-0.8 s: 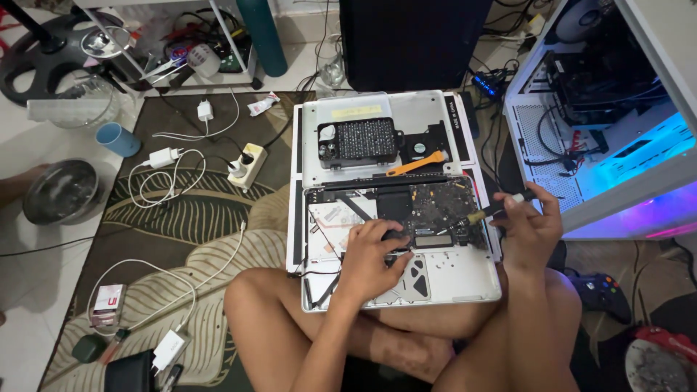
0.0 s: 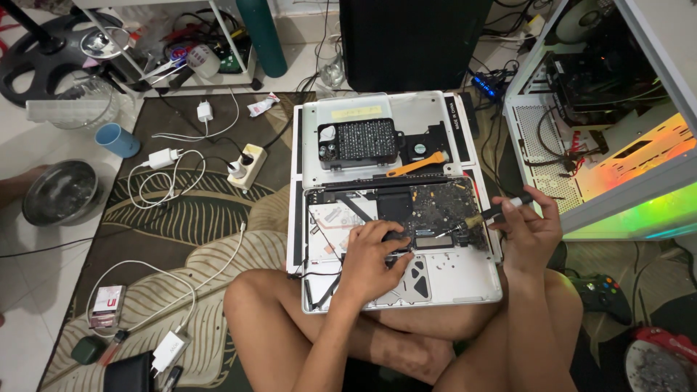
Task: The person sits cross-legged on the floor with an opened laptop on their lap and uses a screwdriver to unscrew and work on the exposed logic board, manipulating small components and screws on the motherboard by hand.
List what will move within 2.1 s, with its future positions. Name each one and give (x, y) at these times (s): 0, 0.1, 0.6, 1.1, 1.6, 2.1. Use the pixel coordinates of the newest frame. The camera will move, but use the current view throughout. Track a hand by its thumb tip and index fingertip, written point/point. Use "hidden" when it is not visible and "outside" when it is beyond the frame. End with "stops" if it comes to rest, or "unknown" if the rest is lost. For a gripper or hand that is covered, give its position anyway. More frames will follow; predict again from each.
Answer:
left hand: (409, 259)/(410, 245) (408, 259)/(410, 245) (409, 260)/(410, 246) (409, 260)/(411, 245) (382, 258)/(392, 243) (388, 282)/(390, 276)

